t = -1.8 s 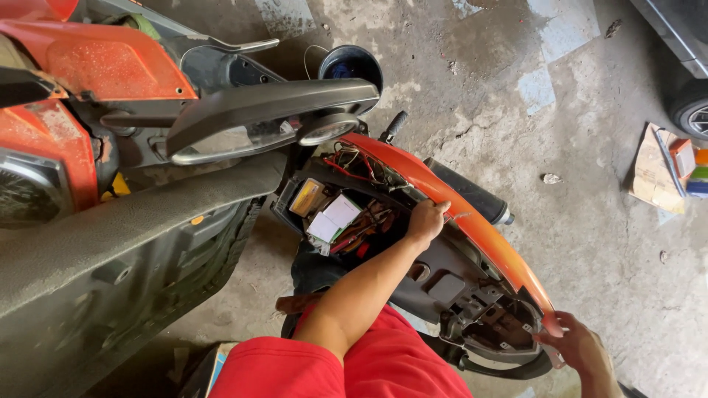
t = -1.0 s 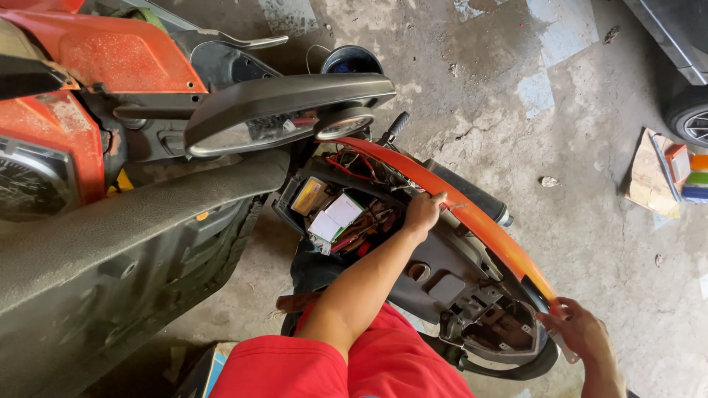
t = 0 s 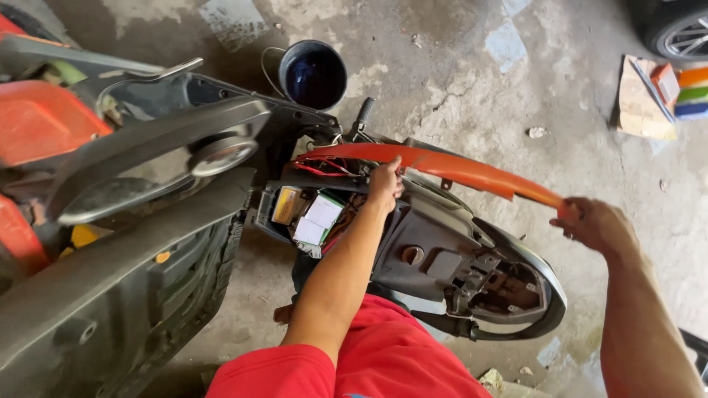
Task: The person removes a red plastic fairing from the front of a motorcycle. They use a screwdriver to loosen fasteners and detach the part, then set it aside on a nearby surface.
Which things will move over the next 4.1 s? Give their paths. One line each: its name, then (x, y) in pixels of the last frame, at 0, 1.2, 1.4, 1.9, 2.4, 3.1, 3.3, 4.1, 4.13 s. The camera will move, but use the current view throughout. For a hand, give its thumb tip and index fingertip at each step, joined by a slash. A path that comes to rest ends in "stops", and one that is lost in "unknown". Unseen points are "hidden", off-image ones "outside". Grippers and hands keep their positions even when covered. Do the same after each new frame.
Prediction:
long red plastic side fairing: (442, 166) (439, 143) (435, 145) (443, 147) (438, 156) (424, 160) (426, 161) (444, 169) (444, 168)
left hand: (400, 156)/(396, 172) (279, 305)/(281, 314) (284, 315)/(282, 328) (288, 266)/(286, 275) (295, 246)/(297, 258) (287, 252)/(291, 259) (306, 238)/(310, 247) (336, 154)/(330, 158) (336, 152)/(333, 157)
right hand: (551, 219)/(561, 205) (535, 169)/(532, 163) (535, 176)/(531, 169) (544, 179)/(551, 177) (536, 204)/(540, 191) (530, 214)/(536, 200) (529, 217)/(536, 204) (552, 235)/(562, 221) (552, 237)/(562, 222)

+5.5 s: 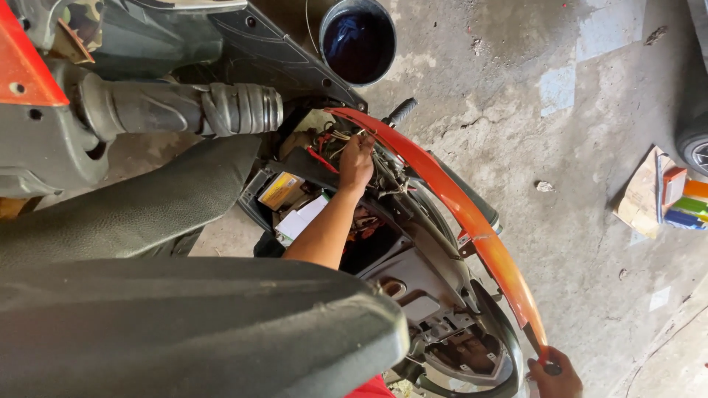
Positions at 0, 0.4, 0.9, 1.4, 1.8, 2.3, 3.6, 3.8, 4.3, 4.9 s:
left hand: (371, 134)/(370, 149) (373, 136)/(373, 151) (368, 139)/(368, 131) (367, 135)/(374, 137) (362, 136)/(368, 133) (373, 135)/(372, 143) (359, 125)/(360, 137) (359, 128)/(360, 134) (352, 124)/(352, 137) (363, 134)/(366, 135)
right hand: (531, 362)/(545, 352) (543, 367)/(557, 361) (537, 366)/(556, 360) (533, 374)/(548, 364) (530, 371)/(547, 361) (534, 374)/(551, 365) (542, 374)/(567, 368) (536, 376)/(556, 367) (520, 373)/(542, 364) (527, 373)/(547, 364)

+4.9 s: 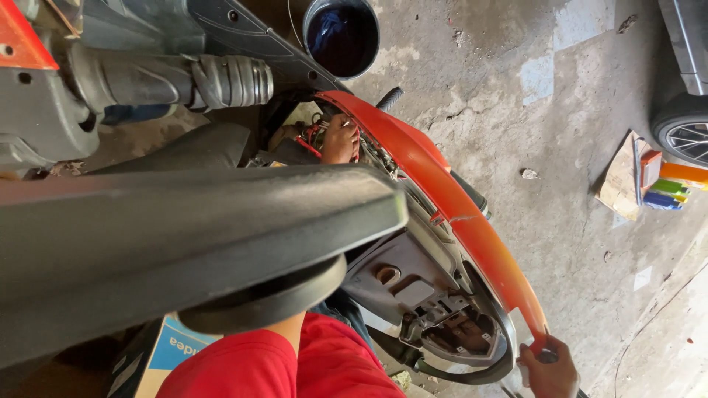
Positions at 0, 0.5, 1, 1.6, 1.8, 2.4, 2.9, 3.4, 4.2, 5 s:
long red plastic side fairing: (459, 212) (497, 198) (514, 187) (511, 194) (516, 185) (644, 175) (598, 196) (604, 233) (600, 259) (582, 254)
left hand: (353, 124)/(356, 124) (365, 122)/(370, 127) (358, 121)/(362, 124) (367, 123)/(368, 131) (384, 122)/(382, 131) (355, 118)/(358, 115) (354, 114)/(349, 113) (363, 118)/(357, 124) (353, 114)/(357, 121) (349, 154)/(362, 152)
right hand: (523, 348)/(541, 339) (610, 346)/(624, 341) (668, 337)/(671, 339) (637, 344)/(657, 339) (661, 336)/(695, 333) (623, 353)/(644, 354) (582, 369)/(601, 374) outside outside outside

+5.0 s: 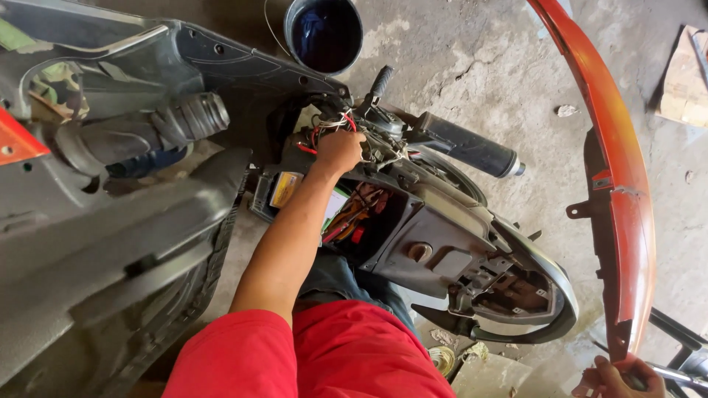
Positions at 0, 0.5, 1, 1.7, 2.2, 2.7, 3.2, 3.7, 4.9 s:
long red plastic side fairing: (622, 186) (621, 191) (612, 182) (595, 182) (598, 181) (604, 175) (677, 173) (699, 283) outside
left hand: (351, 147)/(363, 142) (368, 172)/(370, 163) (365, 169)/(370, 155) (353, 161)/(363, 161) (362, 147)/(349, 154) (383, 184)/(371, 193) (359, 251)/(350, 250) (308, 346)/(304, 342) outside
right hand: (597, 356)/(617, 360) (598, 357)/(620, 362) (594, 346)/(609, 349) (588, 347)/(606, 350) (587, 348)/(599, 356) (585, 343)/(602, 348) (594, 352)/(601, 355) outside/(611, 393) outside

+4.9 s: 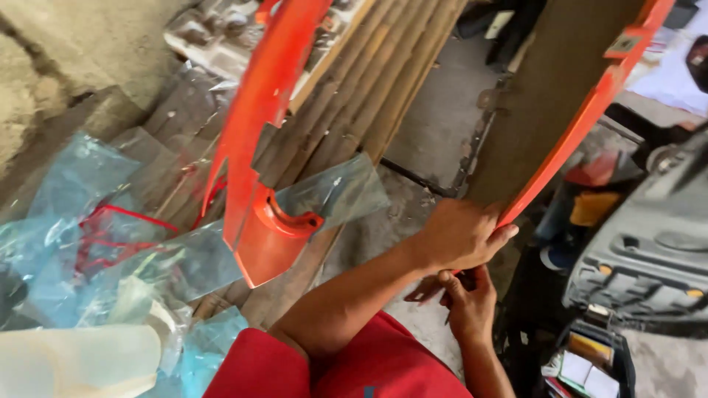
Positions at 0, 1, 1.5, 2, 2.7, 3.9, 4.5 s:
long red plastic side fairing: (575, 94) (371, 54) (362, 43) hidden hidden hidden hidden
left hand: (515, 229)/(501, 214) (362, 70)/(356, 66) (342, 55)/(312, 41) (512, 144)/(495, 134) unknown
right hand: (442, 271)/(453, 270) (417, 255)/(415, 254) (405, 252)/(406, 250) (438, 305)/(438, 303) outside outside outside

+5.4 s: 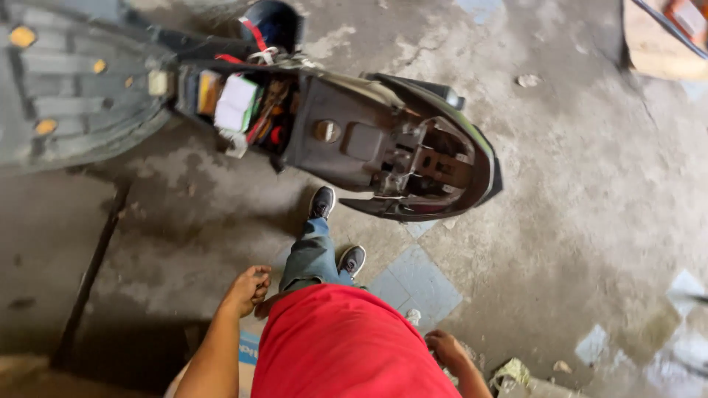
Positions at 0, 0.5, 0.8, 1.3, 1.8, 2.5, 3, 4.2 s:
left hand: (267, 273)/(270, 269) (224, 264)/(227, 269) (182, 273)/(187, 279) (187, 281)/(189, 284) (409, 255)/(407, 260) (569, 216)/(557, 221) (533, 142)/(537, 134) (429, 5)/(423, 12)
right hand: (427, 340)/(423, 342) (414, 279)/(414, 277) (350, 255)/(354, 254) (346, 267)/(349, 266) (455, 306)/(455, 292) (551, 323)/(547, 300) (664, 197)/(655, 188) outside

